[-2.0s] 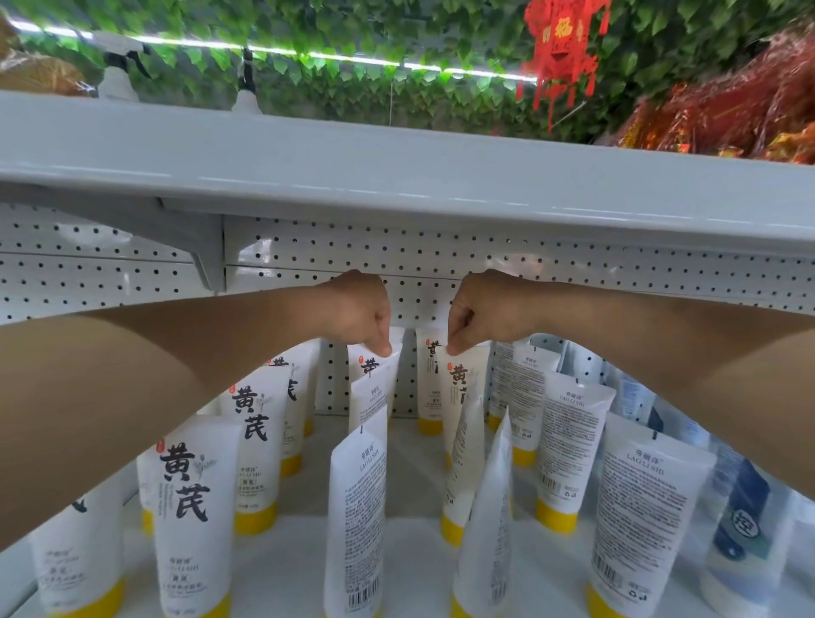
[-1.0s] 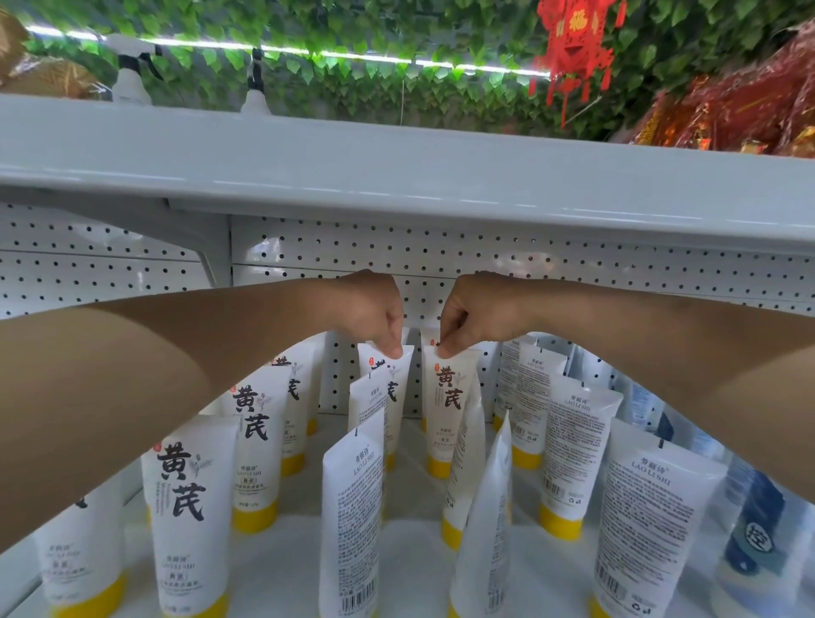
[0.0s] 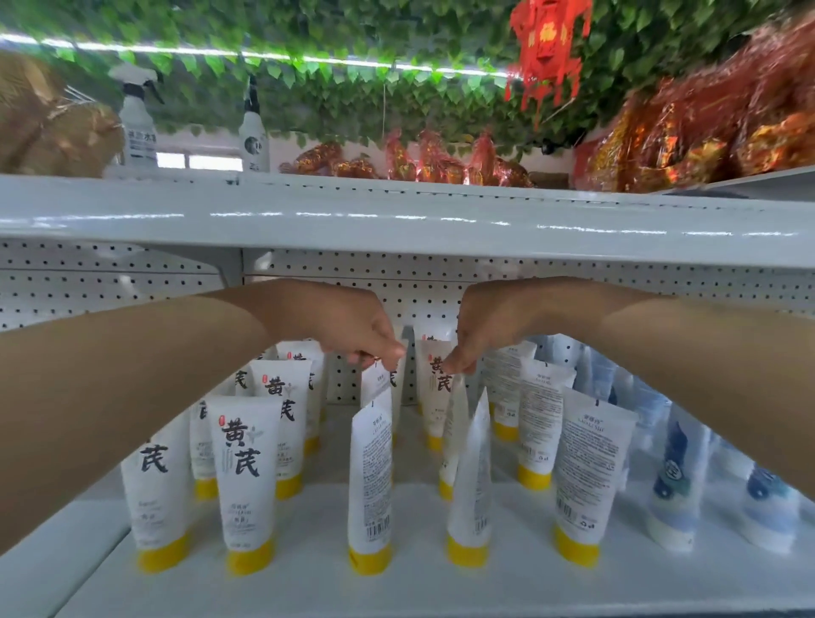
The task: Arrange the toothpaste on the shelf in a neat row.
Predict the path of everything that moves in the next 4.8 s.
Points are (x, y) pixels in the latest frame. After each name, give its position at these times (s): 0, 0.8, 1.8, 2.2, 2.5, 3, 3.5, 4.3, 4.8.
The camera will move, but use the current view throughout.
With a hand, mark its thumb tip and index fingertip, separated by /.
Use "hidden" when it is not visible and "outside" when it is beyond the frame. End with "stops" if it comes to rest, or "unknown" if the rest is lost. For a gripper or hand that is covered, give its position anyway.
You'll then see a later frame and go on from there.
white tube with yellow cap: (371, 482) (371, 482) (371, 482) (371, 482) (371, 482) (371, 482) (369, 478) (392, 474) (385, 480)
white tube with yellow cap: (471, 484) (471, 484) (471, 484) (471, 484) (471, 484) (471, 484) (470, 478) (487, 476) (480, 479)
white tube with yellow cap: (376, 389) (396, 421) (392, 421) (394, 421) (394, 421) (396, 424) (406, 389) stops
white tube with yellow cap: (453, 433) (458, 417) (448, 421) (450, 421) (451, 420) (454, 424) (446, 447) stops
left hand: (408, 353)/(394, 368) (404, 371)/(393, 366) (397, 372)/(387, 365) (398, 375)/(386, 368) (398, 375)/(388, 368) (403, 373)/(392, 364) (416, 397)/(399, 405) (398, 412)/(381, 402) (392, 415)/(377, 404)
right hand: (436, 368)/(474, 369) (454, 371)/(456, 364) (448, 371)/(449, 363) (452, 369)/(455, 364) (451, 370)/(452, 363) (440, 358)/(455, 351) (447, 404)/(500, 407) (456, 406)/(470, 393) (450, 411)/(463, 397)

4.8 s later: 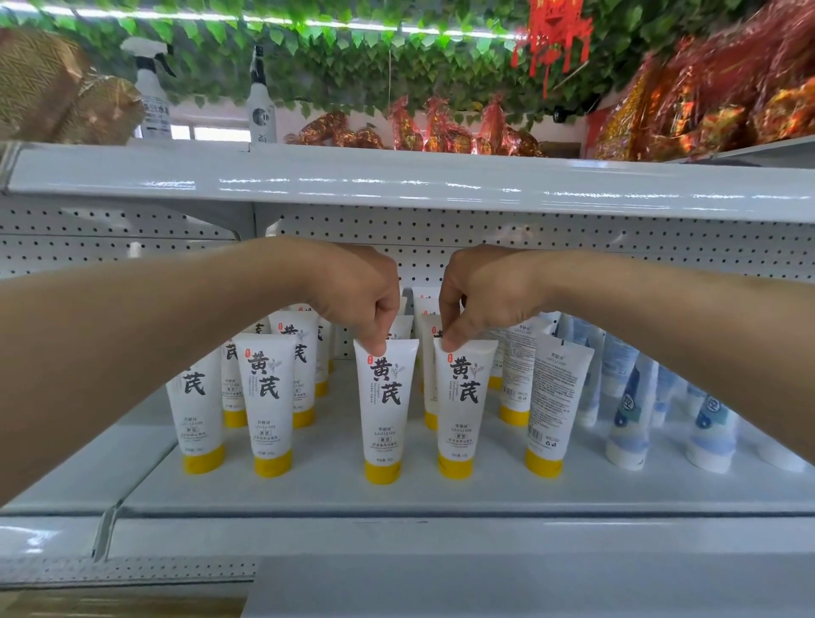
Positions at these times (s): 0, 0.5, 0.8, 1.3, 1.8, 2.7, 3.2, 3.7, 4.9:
white tube with yellow cap: (462, 406) (451, 410) (456, 409) (452, 410) (446, 391) stops
left hand: (387, 351)/(375, 342) (388, 352)/(373, 341) (383, 353)/(370, 342) (385, 349)/(371, 340) (492, 306)/(462, 302) (522, 274)/(502, 285) (533, 278)/(499, 303) (504, 280)/(477, 279) (499, 295)/(486, 284)
right hand: (436, 347)/(447, 337) (432, 357)/(441, 341) (441, 353)/(453, 339) (442, 353)/(448, 338) (485, 291)/(504, 294) (523, 282)/(537, 289) (534, 283)/(537, 288) (538, 293)/(543, 282) (529, 289)/(531, 283)

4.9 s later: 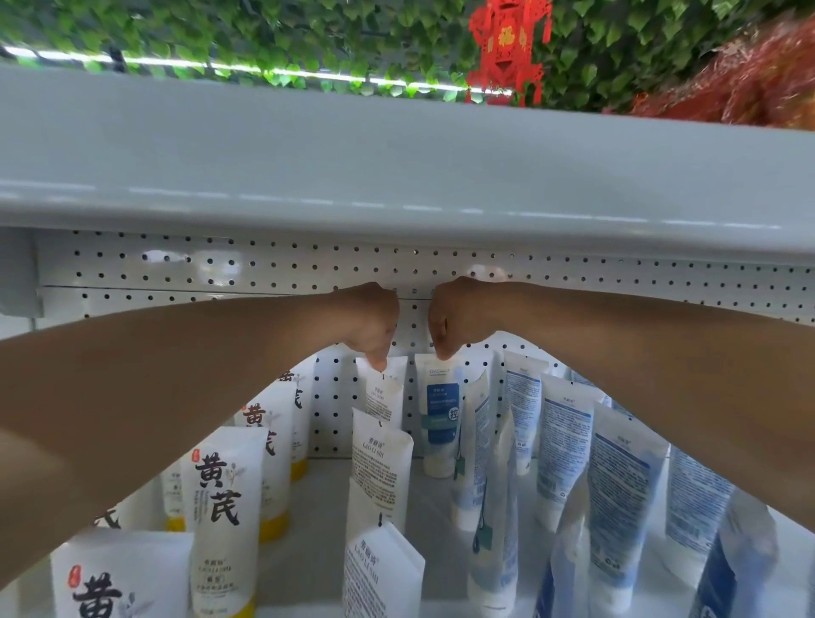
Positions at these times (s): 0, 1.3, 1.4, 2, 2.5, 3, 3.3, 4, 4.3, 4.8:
white tube with yellow cap: (379, 474) (379, 474) (379, 474) (379, 474) (379, 474) (379, 474) (379, 474) (383, 471) (400, 490) (394, 491)
white tube with yellow cap: (378, 398) (378, 398) (378, 398) (383, 400) (394, 418) (396, 416) (399, 419) (472, 481) stops
white tube with yellow cap: (387, 371) (395, 371) (395, 370) (401, 368) stops
white and blue tube: (494, 520) (494, 520) (494, 520) (494, 520) (494, 520) (494, 520) (494, 520) (503, 523) (510, 510) (514, 516)
white and blue tube: (471, 449) (471, 449) (471, 449) (469, 450) (460, 439) (459, 441) (459, 442) (453, 445) stops
white and blue tube: (439, 414) (444, 412) (444, 411) (448, 366) stops
left hand: (393, 364)/(382, 346) (398, 368)/(386, 352) (403, 362)/(376, 350) (406, 378)/(374, 380) (384, 380)/(387, 367) (392, 383)/(382, 368) (399, 384)/(373, 370) (404, 428)/(369, 418) (404, 432)/(390, 414) (398, 434)/(393, 418)
right hand: (436, 354)/(443, 345) (437, 360)/(452, 347) (434, 358)/(455, 343) (456, 384)/(487, 382) (455, 379)/(458, 363) (449, 379)/(450, 369) (444, 375)/(458, 362) (487, 429)/(510, 409) (488, 425)/(487, 406) (485, 424)/(489, 409)

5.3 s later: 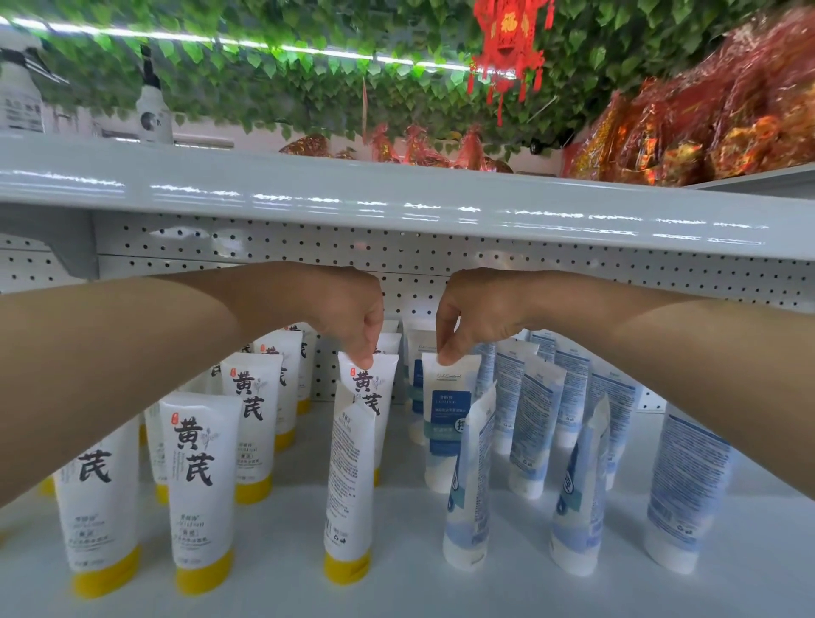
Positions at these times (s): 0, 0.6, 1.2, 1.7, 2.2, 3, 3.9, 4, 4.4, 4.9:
white tube with yellow cap: (350, 488) (350, 488) (352, 472) (328, 468) (355, 459) (380, 469) (367, 473) stops
white and blue tube: (447, 418) (439, 376) stops
left hand: (375, 368)/(372, 357) (393, 345)/(350, 336) (391, 391)/(337, 386) (370, 403)/(354, 378) (397, 402)/(379, 383) (406, 411)/(377, 388) (387, 403)/(379, 381) (389, 400)/(384, 379) stops
right hand: (435, 363)/(439, 354) (423, 347)/(454, 338) (447, 371)/(510, 377) (461, 401)/(478, 362) (454, 397)/(459, 383) (457, 407)/(464, 393) (454, 402)/(464, 389) (454, 401)/(462, 388) (452, 404)/(465, 387) (448, 410)/(460, 388)

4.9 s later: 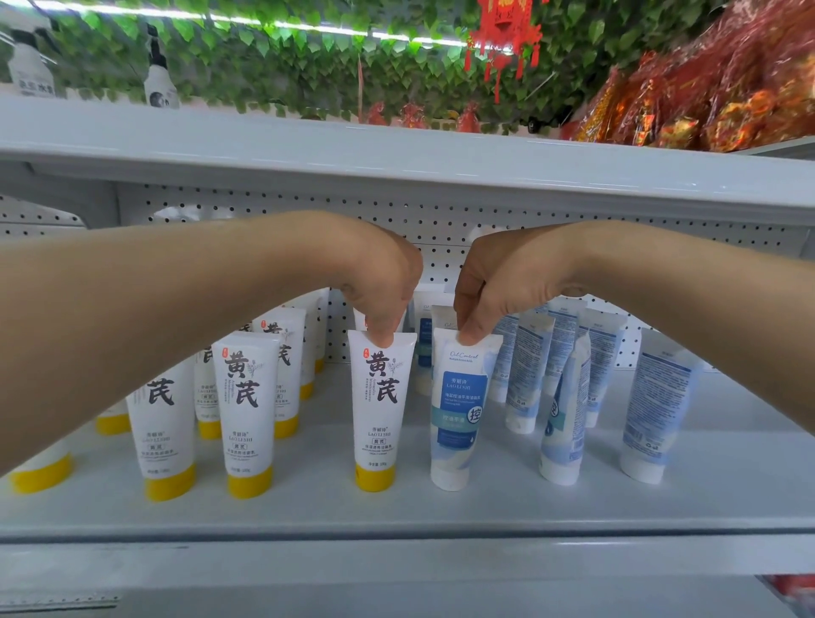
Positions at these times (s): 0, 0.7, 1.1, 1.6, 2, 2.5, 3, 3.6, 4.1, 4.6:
white and blue tube: (458, 409) (463, 410) (462, 411) (483, 363) stops
left hand: (402, 338)/(396, 321) (392, 349)/(385, 334) (401, 347)/(390, 327) (446, 266)/(403, 266) (479, 261)/(441, 257) (509, 248)/(473, 258) (531, 267)/(506, 283) (532, 264)/(497, 295) (492, 294)/(474, 288) (489, 291)/(484, 285)
right hand: (453, 346)/(463, 329) (462, 349)/(469, 333) (461, 344)/(464, 332) (458, 275)/(474, 274) (515, 261)/(535, 265) (548, 266)/(550, 267) (546, 278)/(554, 286) (532, 273)/(542, 291) (537, 290)/(535, 288) (532, 287)/(532, 287)

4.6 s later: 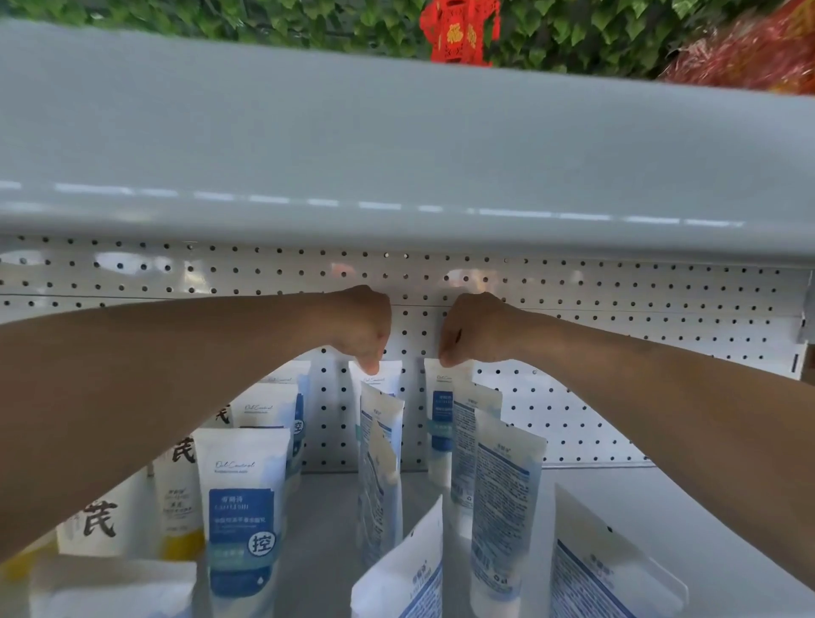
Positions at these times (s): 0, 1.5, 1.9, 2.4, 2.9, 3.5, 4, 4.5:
white and blue tube: (376, 382) (406, 375) stops
white and blue tube: (382, 409) (382, 409) (382, 409) (369, 436) (390, 437) stops
white and blue tube: (467, 440) (467, 440) (467, 440) (463, 462) (458, 460) (458, 458) (464, 457) (465, 456)
left hand: (378, 365)/(376, 355) (404, 356)/(353, 364) (413, 373)/(349, 399) (387, 401)/(356, 395) (400, 396)/(399, 387) (400, 395)/(401, 387) (407, 397)/(410, 389) (412, 408)/(401, 396)
right hand: (442, 357)/(446, 355) (427, 350)/(449, 392) (431, 349)/(459, 390) (469, 391)/(456, 383) (458, 396)/(460, 384) (464, 394)/(465, 383) (469, 390)/(467, 382) (461, 389)/(466, 380)

